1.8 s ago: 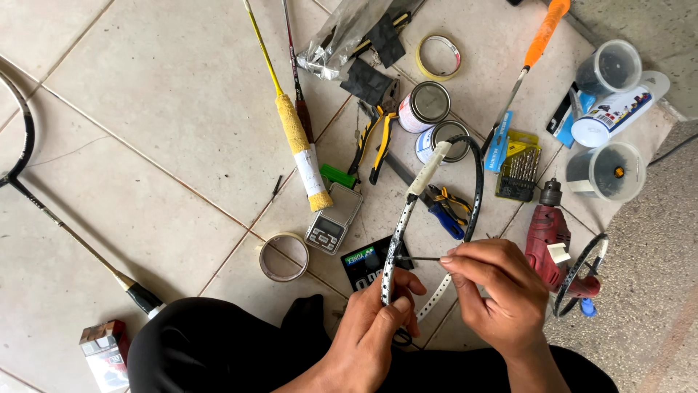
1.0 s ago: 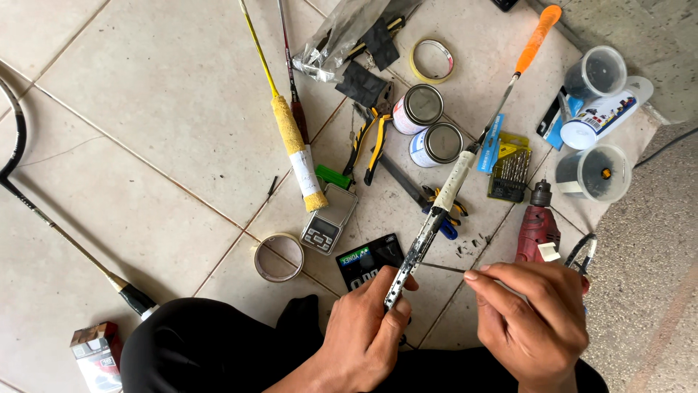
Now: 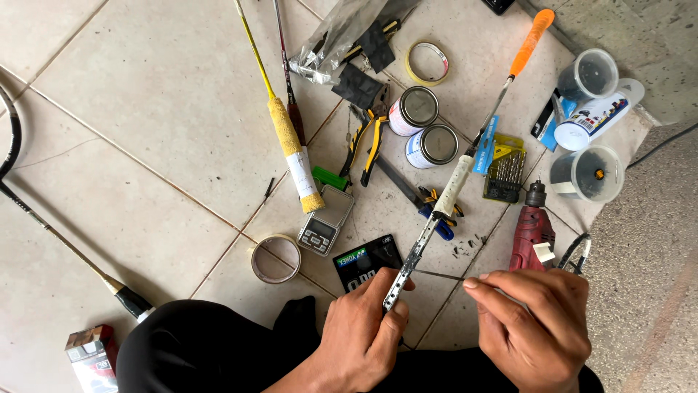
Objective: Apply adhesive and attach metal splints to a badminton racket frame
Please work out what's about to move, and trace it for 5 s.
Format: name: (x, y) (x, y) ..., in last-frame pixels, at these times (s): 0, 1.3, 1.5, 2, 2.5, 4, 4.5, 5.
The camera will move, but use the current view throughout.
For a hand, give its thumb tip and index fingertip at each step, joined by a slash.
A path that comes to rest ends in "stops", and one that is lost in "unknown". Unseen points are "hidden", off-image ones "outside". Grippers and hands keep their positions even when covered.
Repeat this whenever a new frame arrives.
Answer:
thin metal needle tool: (452, 277) (449, 273) (441, 273) (424, 267) (428, 258) (469, 291) (469, 299) (462, 295)
left hand: (398, 310)/(410, 292) (398, 307)/(411, 294) (402, 305)/(412, 294) (406, 310)/(424, 308) (411, 311)/(425, 311) (407, 321)/(419, 306) stops
right hand: (481, 277)/(466, 283) (470, 273)/(462, 277) (457, 276)/(453, 274) (444, 268)/(436, 270) (444, 259)/(439, 261) (509, 299)/(485, 297) (506, 313)/(483, 306) (493, 308)/(475, 303)

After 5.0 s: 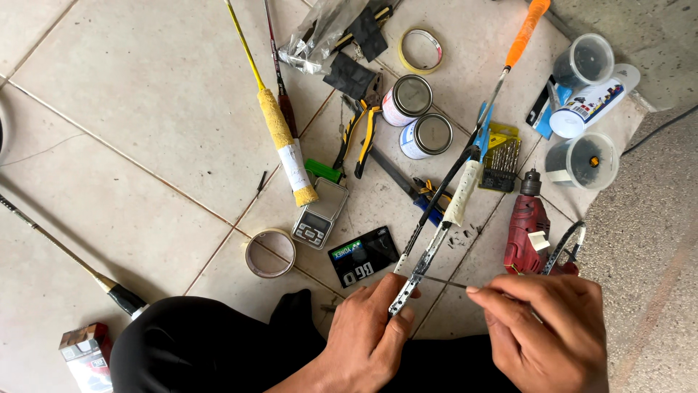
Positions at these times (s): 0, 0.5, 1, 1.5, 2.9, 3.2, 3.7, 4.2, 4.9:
thin metal needle tool: (458, 285) (459, 290) (463, 284) (514, 286) (388, 250) (388, 251) (395, 243) (377, 258) (382, 247)
left hand: (403, 315)/(415, 299) (401, 313)/(415, 298) (400, 305)/(420, 306) (376, 292)/(408, 301) (383, 300)/(414, 304) (388, 301)/(417, 306) (387, 301)/(418, 307) (371, 295)/(406, 300) (376, 298)/(411, 305)
right hand: (490, 297)/(471, 292) (490, 301)/(471, 296) (476, 297)/(477, 288) (540, 296)/(523, 291) (411, 256)/(402, 253) (412, 262)/(403, 253) (417, 248)/(410, 246) (389, 267)/(386, 260) (402, 257)/(392, 251)

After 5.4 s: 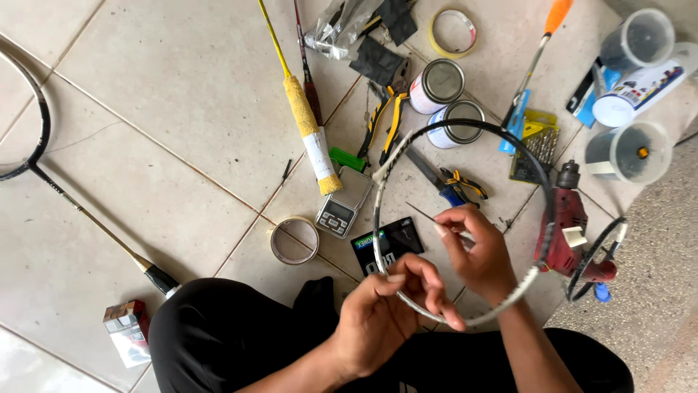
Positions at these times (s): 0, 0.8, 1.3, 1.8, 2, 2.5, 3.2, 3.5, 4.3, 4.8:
black and white badminton racket with orange grip: (503, 132) (590, 213) outside outside outside outside outside outside outside outside
thin metal needle tool: (430, 218) (619, 266) outside outside outside outside outside outside outside outside
left hand: (402, 282)/(435, 287) outside/(355, 391) (413, 363)/(383, 258) (433, 363)/(403, 279) (435, 366)/(399, 294) (437, 374)/(401, 316) (441, 369)/(403, 317) (440, 381)/(400, 382) outside outside
right hand: (442, 228)/(437, 222) (686, 219)/(553, 195) (656, 279)/(633, 229) outside outside outside outside outside outside outside

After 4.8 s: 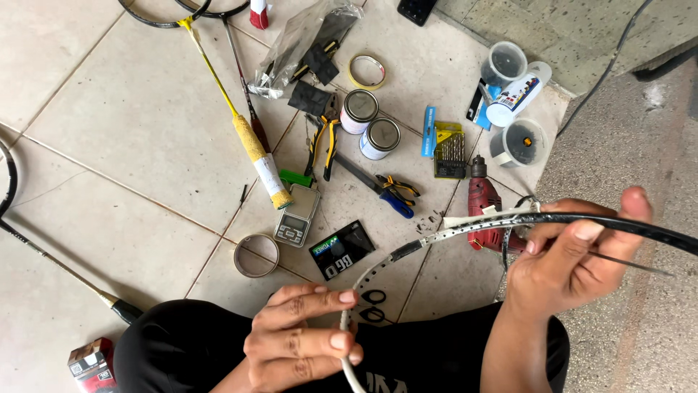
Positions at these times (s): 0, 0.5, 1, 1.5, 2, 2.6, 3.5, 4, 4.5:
black and white badminton racket with orange grip: (643, 229) outside outside (664, 267) (656, 257) (530, 180) (423, 126) (419, 135) (440, 146)
thin metal needle tool: (619, 261) (639, 257) (648, 263) (636, 252) (622, 242) (494, 209) (398, 185) (449, 225) (416, 261)
left hand: (352, 356)/(357, 356) (393, 369)/(411, 383) (407, 374)/(408, 383) (403, 379)/(426, 389) (407, 384)/(434, 383) (431, 372)/(422, 375) (334, 257)/(340, 227) (348, 261)/(358, 235) (374, 276)/(396, 263)
right hand: (594, 220)/(628, 191) (607, 220)/(604, 211) (615, 230)/(592, 244) (591, 224)/(603, 206) (585, 211)/(588, 203) (453, 188)/(446, 180) (395, 193)/(398, 177) (454, 239)/(453, 229) (414, 262)/(416, 261)

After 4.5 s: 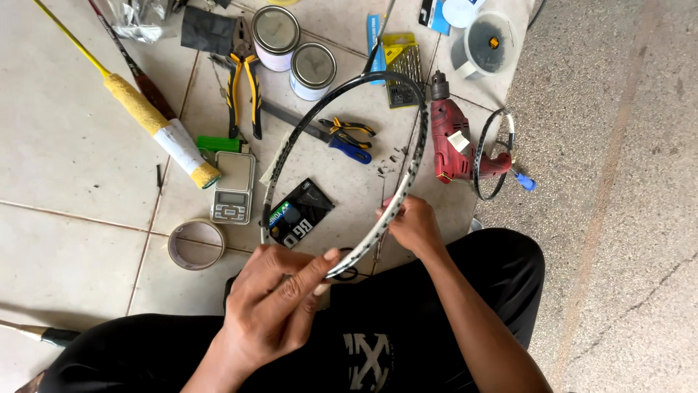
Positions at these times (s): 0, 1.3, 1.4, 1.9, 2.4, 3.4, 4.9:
black and white badminton racket with orange grip: (365, 77) (329, 112) (330, 112) (340, 110) (341, 110) (337, 110) (343, 117)
thin metal needle tool: (381, 210) (321, 199) (304, 211) (302, 237) (299, 239) (319, 209) (311, 234)
left hand: (308, 275)/(332, 255) (346, 338)/(365, 306) (344, 326)/(364, 305) (343, 316)/(374, 308) (342, 314)/(376, 306) (348, 314)/(366, 303) (355, 318)/(376, 304)
right hand: (378, 212)/(381, 210) (334, 209)/(330, 205) (319, 212)/(310, 212) (317, 229)/(306, 229) (315, 229)/(304, 229) (338, 210)/(328, 209) (325, 233)/(314, 234)

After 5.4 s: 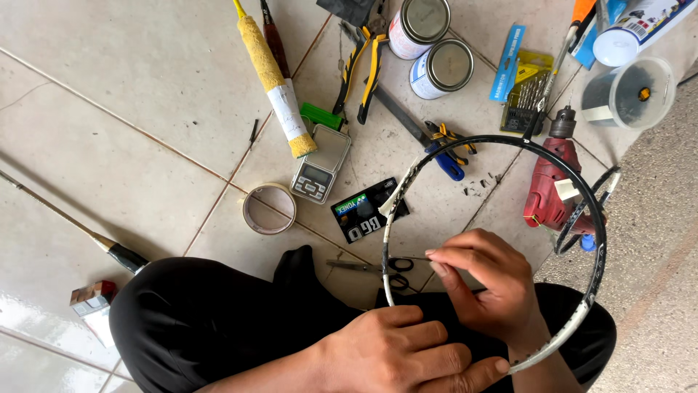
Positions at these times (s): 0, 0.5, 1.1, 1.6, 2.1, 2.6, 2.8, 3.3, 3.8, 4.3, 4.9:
black and white badminton racket with orange grip: (526, 143) (524, 144) (523, 145) (520, 146) (522, 146) (523, 146) (522, 146) (524, 146) (563, 135) (530, 86) (533, 78)
thin metal needle tool: (418, 258) (413, 260) (416, 264) (417, 267) (416, 260) (413, 267) (413, 260) (415, 266) (471, 228) (488, 232) (477, 218)
left hand: (469, 357)/(505, 360) (467, 359)/(505, 362) (469, 359)/(501, 363) (473, 357)/(498, 364) (471, 355)/(499, 361) (469, 357)/(501, 363) (467, 359)/(500, 363) (470, 358)/(501, 362) (446, 376)/(486, 346) (335, 253)/(336, 221) (335, 249)/(334, 217)
right hand: (439, 260)/(428, 253) (434, 262)/(424, 256) (441, 265)/(430, 258) (443, 267)/(432, 259) (443, 264)/(429, 254) (432, 267)/(423, 262) (433, 262)/(424, 256) (437, 268)/(426, 260) (491, 242)/(484, 233) (492, 213)/(491, 213) (478, 204)/(479, 202)

